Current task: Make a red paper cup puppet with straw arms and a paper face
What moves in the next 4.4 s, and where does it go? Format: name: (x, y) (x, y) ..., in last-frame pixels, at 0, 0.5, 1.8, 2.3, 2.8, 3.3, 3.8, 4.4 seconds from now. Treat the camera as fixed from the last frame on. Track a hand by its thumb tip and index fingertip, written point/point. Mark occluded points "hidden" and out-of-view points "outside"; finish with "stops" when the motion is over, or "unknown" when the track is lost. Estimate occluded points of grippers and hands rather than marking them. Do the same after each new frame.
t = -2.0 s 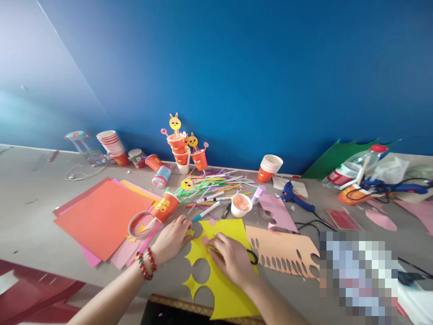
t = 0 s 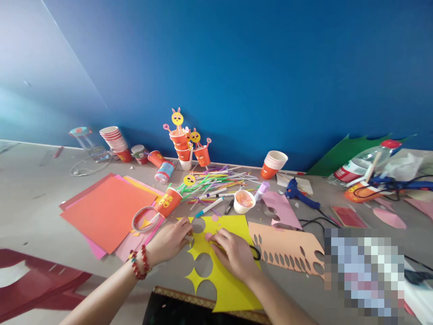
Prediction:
yellow paper scraps: hidden hidden hidden hidden (124, 208) (248, 197) (242, 196) (242, 196)
roll of tape: (145, 219) (145, 219) (143, 221) (140, 222) stops
left hand: (188, 236)/(190, 238) (167, 245)/(167, 250) (140, 216)/(137, 221) (141, 223)/(143, 226) (139, 203)/(137, 204) (245, 198)/(251, 199) (230, 202)/(232, 205) (210, 237)/(208, 235)
right hand: (214, 243)/(209, 241) (214, 243)/(207, 239) (214, 242)/(209, 241) (214, 242)/(207, 239) (214, 243)/(209, 241) (215, 244)/(209, 240) (216, 242)/(209, 240) (220, 238)/(216, 236)

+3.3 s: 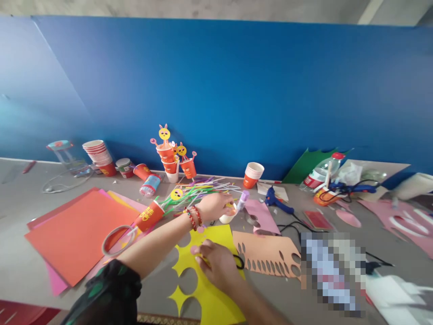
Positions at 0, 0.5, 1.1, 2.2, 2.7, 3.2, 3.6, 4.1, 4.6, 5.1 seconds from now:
white marker with teal end: (194, 218) (194, 218) (194, 218) (194, 218) (194, 218) (196, 217) (204, 219) (211, 236) (217, 268) (224, 272)
black-handled scissors: (237, 261) (238, 262) (235, 262) (228, 260) (226, 257) (228, 254) (225, 258) (245, 282) (239, 267) (239, 267)
small pink paper cutout: (195, 250) (195, 250) (194, 248) (195, 248) (205, 250) (208, 254) stops
left hand: (227, 206)/(232, 207) (213, 211)/(215, 214) (195, 250)/(194, 248) (199, 235)/(202, 235) (197, 263)/(209, 250) (193, 225)/(189, 223) (192, 231)/(189, 233) (199, 246)/(198, 248) (203, 271)/(206, 270) (207, 274)/(206, 276)
right hand: (200, 257)/(194, 253) (201, 255)/(195, 253) (205, 250)/(201, 247) (220, 264)/(214, 259) (229, 259)/(220, 254) (227, 254)/(221, 251) (215, 252)/(213, 248) (215, 251)/(210, 253) (220, 257)/(211, 257) (208, 266)/(213, 276)

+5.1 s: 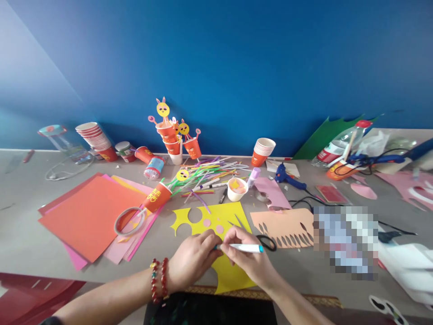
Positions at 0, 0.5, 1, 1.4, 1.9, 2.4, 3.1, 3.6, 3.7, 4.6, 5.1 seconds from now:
white marker with teal end: (242, 247) (335, 251) (246, 222) (236, 211) (234, 210) (233, 211) (233, 212) (236, 211) (236, 211) (237, 209) (233, 212)
left hand: (222, 249)/(220, 250) (190, 246)/(187, 263) (210, 232)/(219, 231) (209, 236)/(222, 231) stops
right hand: (223, 242)/(229, 251) (300, 233)/(287, 237) (234, 224)/(234, 225) (228, 221)/(230, 226) (226, 222)/(228, 226) stops

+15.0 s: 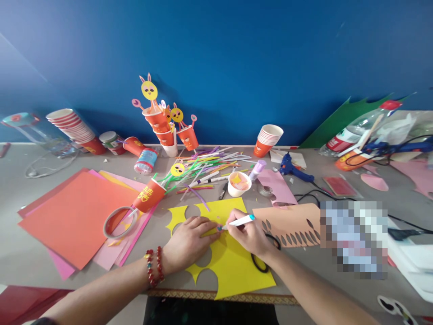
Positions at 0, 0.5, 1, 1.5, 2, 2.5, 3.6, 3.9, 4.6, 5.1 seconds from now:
white marker with teal end: (238, 221) (238, 222) (243, 218) (246, 217) (235, 214) (231, 215) (224, 222) (224, 222) (224, 222) (227, 220)
small pink paper cutout: hidden hidden hidden (204, 219) (204, 220) (207, 226) stops
left hand: (208, 239)/(220, 235) (209, 239)/(220, 235) (207, 239)/(222, 233) (195, 225)/(207, 223) (195, 232)/(209, 225) (197, 234)/(214, 232) (199, 234)/(211, 232) stops
right hand: (229, 223)/(232, 230) (229, 222)/(232, 229) (230, 217)/(231, 222) (233, 215)/(234, 220) (223, 212)/(223, 215) (219, 215)/(222, 219) (212, 222)/(215, 227) (213, 222)/(215, 227) (214, 221)/(218, 228) (216, 220)/(220, 227)

